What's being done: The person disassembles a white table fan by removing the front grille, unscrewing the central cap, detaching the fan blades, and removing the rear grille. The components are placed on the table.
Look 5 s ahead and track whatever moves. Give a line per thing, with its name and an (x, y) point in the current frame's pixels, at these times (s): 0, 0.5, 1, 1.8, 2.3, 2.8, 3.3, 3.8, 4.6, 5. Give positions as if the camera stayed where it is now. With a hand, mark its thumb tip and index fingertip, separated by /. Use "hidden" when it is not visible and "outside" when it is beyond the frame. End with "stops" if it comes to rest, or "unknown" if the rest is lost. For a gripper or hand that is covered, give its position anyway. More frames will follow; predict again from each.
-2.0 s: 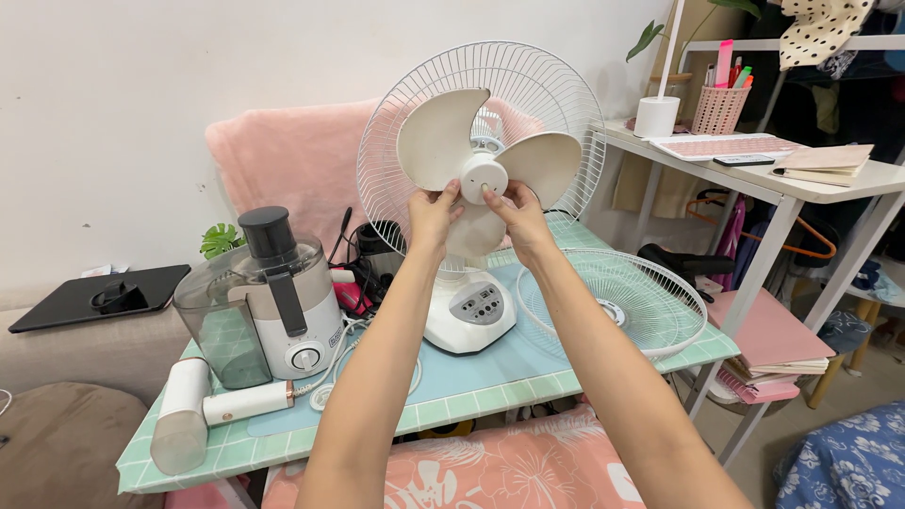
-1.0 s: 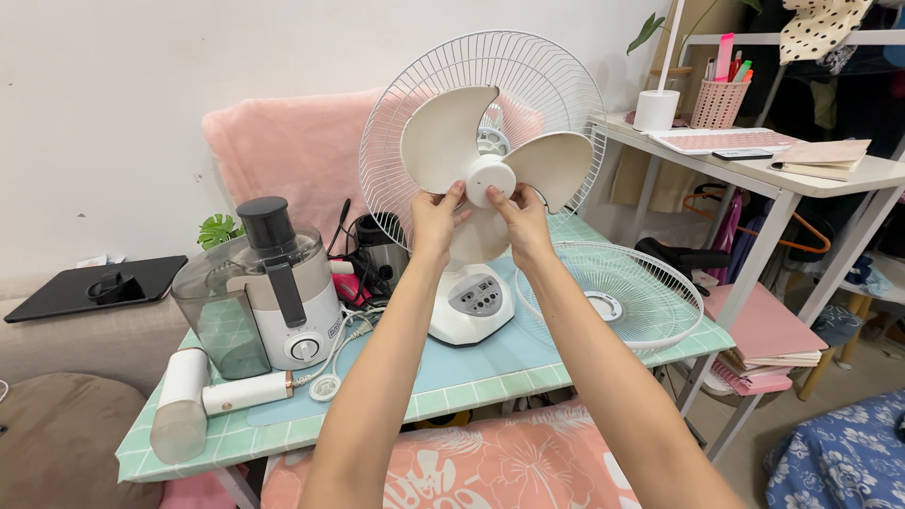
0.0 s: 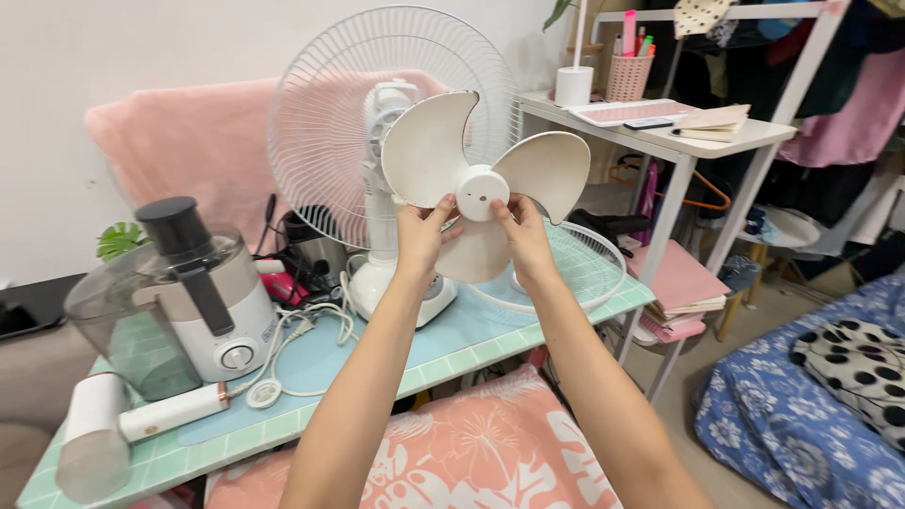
white three-blade fan propeller: (481, 195) (577, 202) (603, 215) (547, 234) (539, 253) (538, 260) stops
left hand: (451, 197)/(457, 195) (519, 224)/(520, 216) (522, 236)/(521, 225) (480, 253)/(480, 241) (476, 255)/(473, 246) (473, 259)/(473, 251) (494, 261)/(492, 254) (495, 259)/(494, 252) (403, 200)/(409, 192) (373, 169)/(368, 154)
right hand: (495, 200)/(493, 197) (574, 217)/(571, 214) (609, 231)/(598, 237) (555, 240)/(557, 252) (548, 256)/(551, 270) (548, 263)/(556, 276) (552, 264)/(568, 275) (542, 237)/(557, 230) (434, 165)/(438, 175) (415, 140)/(422, 173)

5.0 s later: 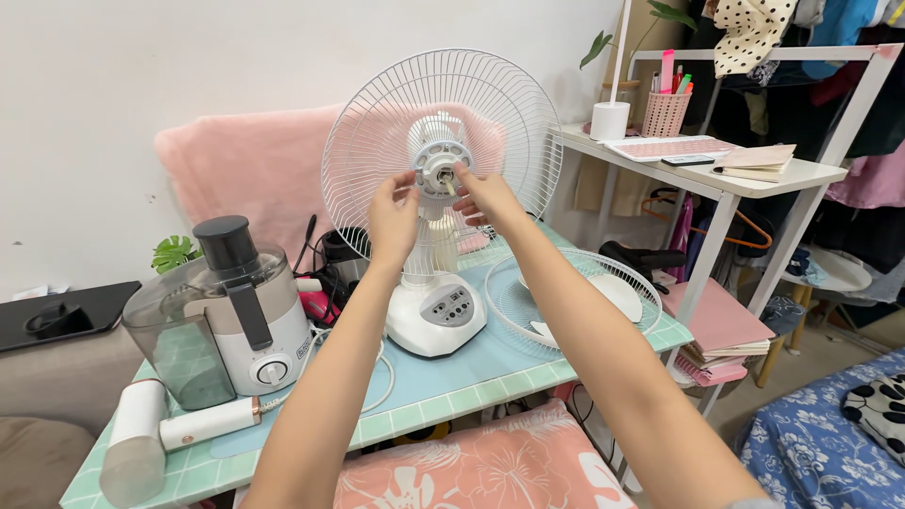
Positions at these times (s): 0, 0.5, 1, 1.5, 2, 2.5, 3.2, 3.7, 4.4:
left hand: (417, 188)/(412, 174) (424, 188)/(440, 146) (414, 192)/(444, 154) (430, 182)/(427, 171) (431, 176)/(432, 171) (418, 179)/(446, 137) (428, 167)/(453, 134) (423, 167)/(446, 135) (426, 178)/(429, 164)
right hand: (458, 162)/(460, 194) (455, 154)/(458, 194) (441, 166)/(459, 191) (442, 149)/(469, 167) (438, 153)/(475, 181) (427, 162)/(467, 159) (430, 167)/(467, 141) (444, 190)/(441, 146) (457, 186)/(459, 148)

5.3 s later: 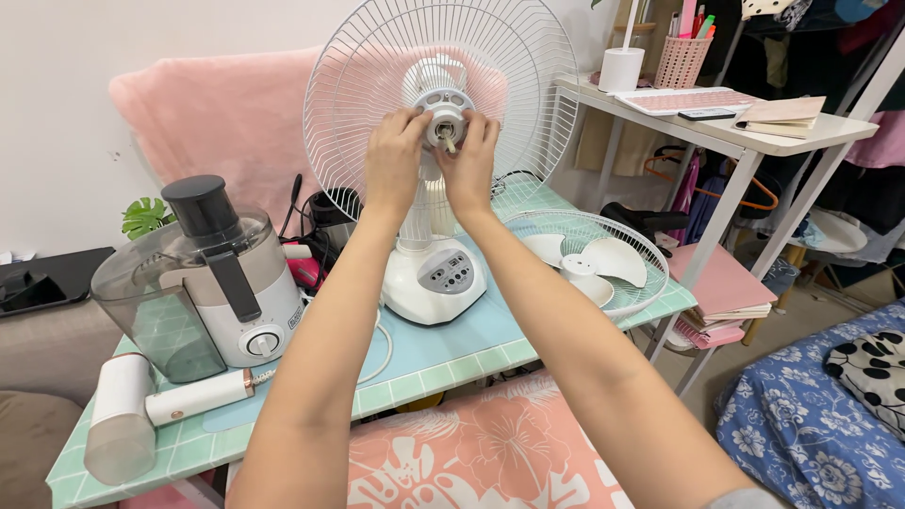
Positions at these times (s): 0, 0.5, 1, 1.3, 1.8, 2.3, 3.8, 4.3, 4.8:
left hand: (422, 134)/(428, 113) (429, 148)/(425, 144) (437, 127)/(443, 107) (433, 121)/(429, 116) (426, 141)/(416, 137) (434, 116)/(434, 105) (425, 136)/(415, 130) (435, 133)/(449, 110) (436, 119)/(443, 102)
right hand: (436, 147)/(463, 112) (465, 145)/(437, 103) (454, 154)/(466, 133) (462, 138)/(466, 121) (466, 119)/(467, 100) (459, 145)/(461, 129) (466, 122)/(462, 98) (431, 150)/(451, 151) (451, 133)/(461, 137)

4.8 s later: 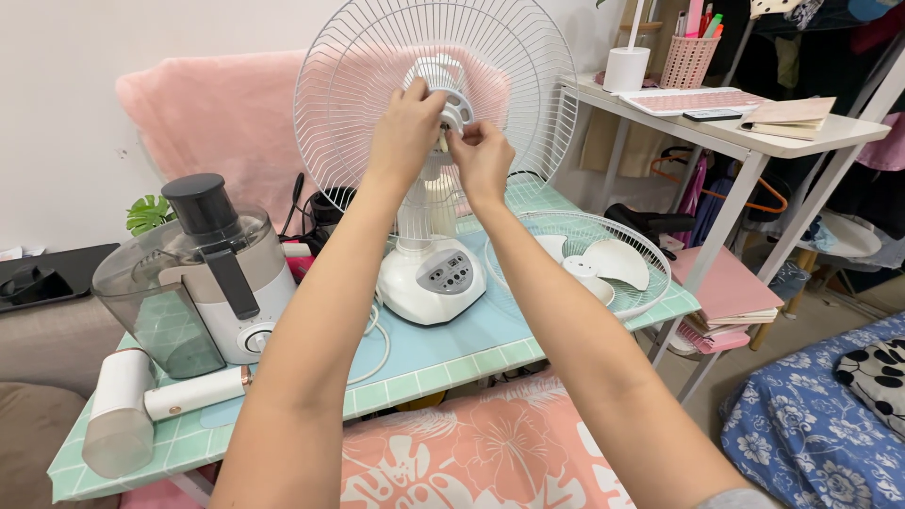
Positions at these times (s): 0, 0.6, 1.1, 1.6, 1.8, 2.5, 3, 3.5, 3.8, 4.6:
left hand: (436, 118)/(443, 101) (428, 143)/(416, 139) (433, 116)/(432, 112) (420, 140)/(414, 140) (431, 136)/(419, 124) (433, 133)/(447, 103) (436, 127)/(440, 102) (440, 124)/(437, 103) (440, 122)/(446, 103) (428, 135)/(415, 132)
right hand: (451, 132)/(461, 136) (459, 127)/(439, 109) (456, 146)/(458, 134) (463, 130)/(454, 105) (461, 131)/(465, 97) (446, 138)/(460, 136) (448, 130)/(462, 128) (449, 130)/(461, 127) (455, 132)/(460, 140) (455, 122)/(452, 102)

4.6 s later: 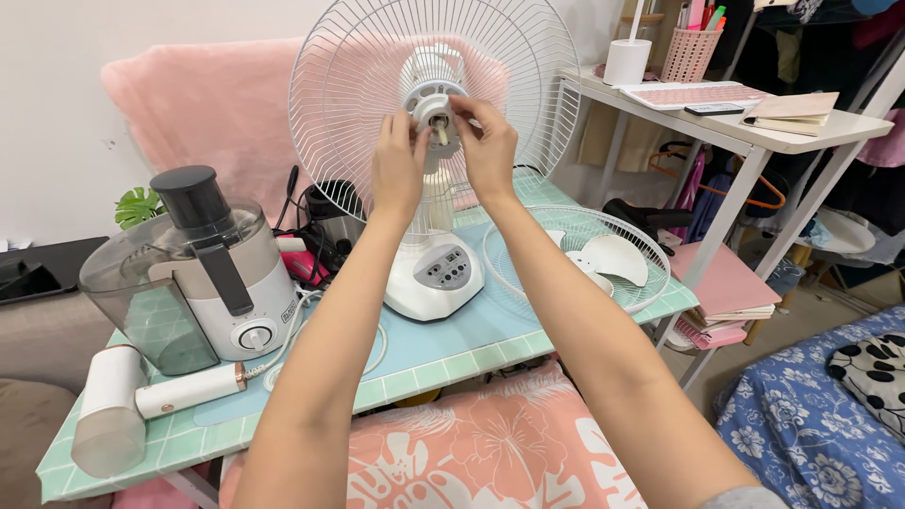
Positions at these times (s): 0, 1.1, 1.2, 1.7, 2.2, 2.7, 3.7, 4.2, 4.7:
white wire rear fan grille: (436, 105) (436, 105) (436, 105) (436, 105) (436, 105) (436, 105) (440, 133) stops
white plastic locking nut: (436, 119) (439, 122) (440, 123) (440, 121) (435, 124) (438, 135) (443, 128) (453, 132) (463, 183)
left hand: (428, 130)/(415, 127) (424, 129)/(417, 125) (425, 135)/(417, 133) (424, 119)/(424, 109) (429, 146)/(418, 147) (428, 148)/(413, 128) (398, 144)/(410, 110) (437, 142)/(446, 96) (435, 136)/(449, 84)
right hand: (456, 117)/(453, 96) (462, 132)/(462, 115) (463, 131)/(463, 113) (461, 141)/(459, 127) (458, 122)/(457, 106) (455, 138)/(458, 118) (453, 134)/(459, 119) (465, 133)/(468, 117) (475, 184)/(470, 168)

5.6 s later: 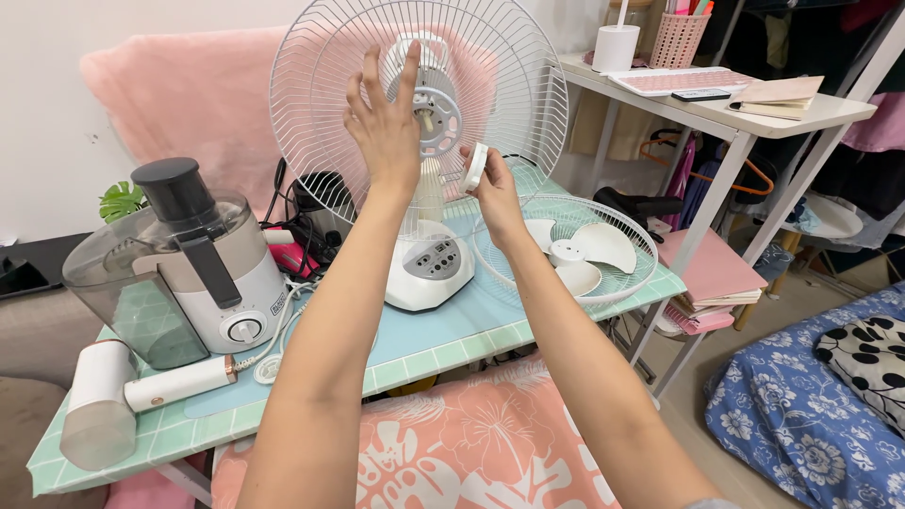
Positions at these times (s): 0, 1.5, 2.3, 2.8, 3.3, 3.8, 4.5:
white wire rear fan grille: (424, 119) (530, 187) (554, 197) (537, 227) (530, 233) stops
white plastic locking nut: (475, 167) (563, 221) (588, 215) (571, 228) (550, 245) (541, 237) (511, 231)
left hand: (395, 122)/(414, 51) (491, 180)/(529, 117) (531, 189)/(544, 145) (517, 221)/(516, 188) (513, 229)/(508, 212) (542, 227)/(533, 233) (506, 225)/(503, 222)
right hand: (473, 166)/(464, 159) (567, 222)/(563, 210) (596, 214)/(594, 218) (571, 225)/(575, 230) (551, 247)/(565, 244) (543, 239)/(556, 238) (518, 225)/(525, 219)

